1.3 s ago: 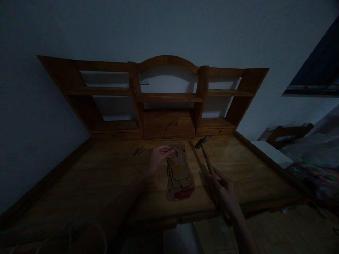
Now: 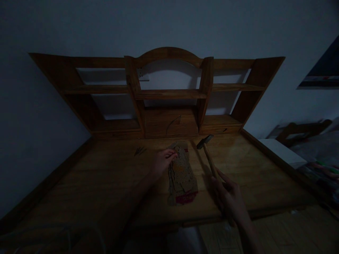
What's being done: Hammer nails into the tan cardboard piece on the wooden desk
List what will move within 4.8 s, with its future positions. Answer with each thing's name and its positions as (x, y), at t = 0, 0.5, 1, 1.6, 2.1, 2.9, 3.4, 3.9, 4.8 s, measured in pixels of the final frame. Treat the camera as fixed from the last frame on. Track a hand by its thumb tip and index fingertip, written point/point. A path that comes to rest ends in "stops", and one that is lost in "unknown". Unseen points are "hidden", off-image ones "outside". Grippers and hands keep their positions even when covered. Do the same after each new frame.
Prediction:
hammer with wooden handle: (211, 164) (211, 164) (211, 164) (210, 165) (210, 166) (201, 172) (193, 176) (194, 174) (197, 174)
left hand: (177, 154)/(175, 155) (180, 156)/(178, 157) (180, 157)/(179, 158) (180, 158)/(179, 158) (180, 158)/(179, 158) (180, 159)/(181, 160) stops
right hand: (215, 178)/(215, 170) (215, 178)/(215, 170) (215, 179)/(214, 170) (215, 179)/(215, 170) (215, 178)/(214, 169) (210, 196)/(208, 174) (201, 199)/(200, 179) (202, 201)/(201, 179) (204, 201)/(206, 178)

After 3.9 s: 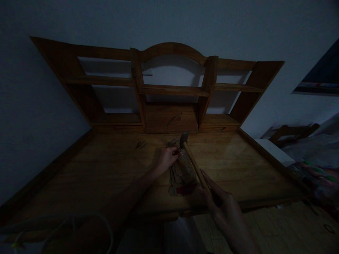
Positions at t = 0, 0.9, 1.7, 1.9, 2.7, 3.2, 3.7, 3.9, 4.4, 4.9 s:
hammer with wooden handle: (196, 167) (198, 166) (197, 167) (194, 170) (196, 171) (196, 170) (197, 168) (195, 171) (196, 172) (215, 168)
right hand: (203, 190)/(202, 171) (204, 190)/(206, 170) (204, 191)/(204, 171) (201, 190)/(201, 173) (202, 193)/(202, 175) (202, 192)/(202, 174) (203, 192)/(204, 173) (202, 192)/(202, 173) (201, 193)/(204, 173) (219, 187)/(222, 172)

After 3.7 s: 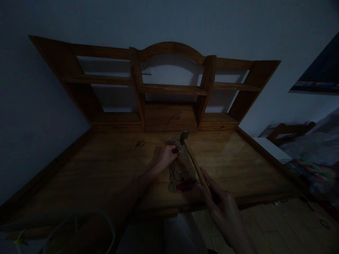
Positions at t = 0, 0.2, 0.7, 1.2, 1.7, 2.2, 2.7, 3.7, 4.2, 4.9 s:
hammer with wooden handle: (196, 165) (194, 168) (196, 169) (214, 165) (201, 165) (195, 165) (193, 166) (194, 166) (199, 163) (222, 162)
left hand: (181, 152)/(179, 153) (180, 152)/(180, 154) (180, 152)/(180, 153) (181, 151)/(181, 151) (181, 151)/(181, 153) (181, 151)/(180, 153) (181, 152)/(179, 154) (180, 152)/(179, 153) (181, 152)/(180, 153) (173, 150)/(183, 147)
right hand: (202, 187)/(203, 169) (202, 188)/(202, 170) (201, 189)/(203, 170) (218, 183)/(220, 169) (207, 188)/(207, 170) (202, 187)/(201, 171) (201, 187)/(201, 170) (200, 188)/(201, 169) (206, 187)/(207, 169) (223, 169)/(222, 165)

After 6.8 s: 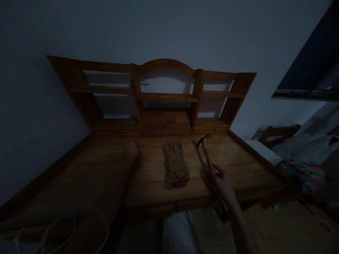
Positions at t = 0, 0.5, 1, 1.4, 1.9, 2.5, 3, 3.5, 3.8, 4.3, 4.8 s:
small metal nail: hidden (150, 137) (173, 149) (174, 151) (174, 152) stops

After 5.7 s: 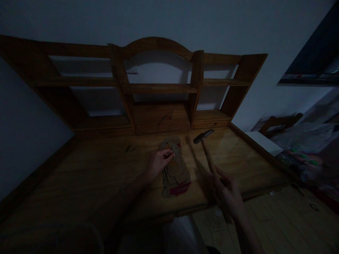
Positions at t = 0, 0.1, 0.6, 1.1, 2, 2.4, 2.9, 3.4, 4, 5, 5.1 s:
hammer with wooden handle: (210, 162) (208, 162) (191, 169) (187, 173) (187, 172) stops
right hand: (212, 174)/(210, 167) (211, 179)/(209, 170) (198, 193)/(197, 175) (194, 195)/(193, 176) (194, 195)/(193, 177) (194, 195)/(192, 177) (192, 194)/(191, 175) (191, 196)/(190, 177) (193, 194)/(193, 177) (191, 192)/(190, 175) (191, 191)/(191, 174)

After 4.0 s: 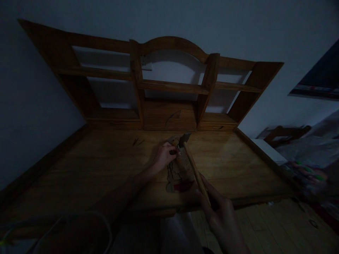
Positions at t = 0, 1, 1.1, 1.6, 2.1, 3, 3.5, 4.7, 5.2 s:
right hand: (199, 191)/(199, 175) (197, 189)/(197, 173) (198, 188)/(197, 172) (197, 187)/(197, 171) (198, 183)/(198, 167) (204, 184)/(204, 168) (202, 184)/(201, 167) (198, 186)/(199, 168) (197, 188)/(197, 171)

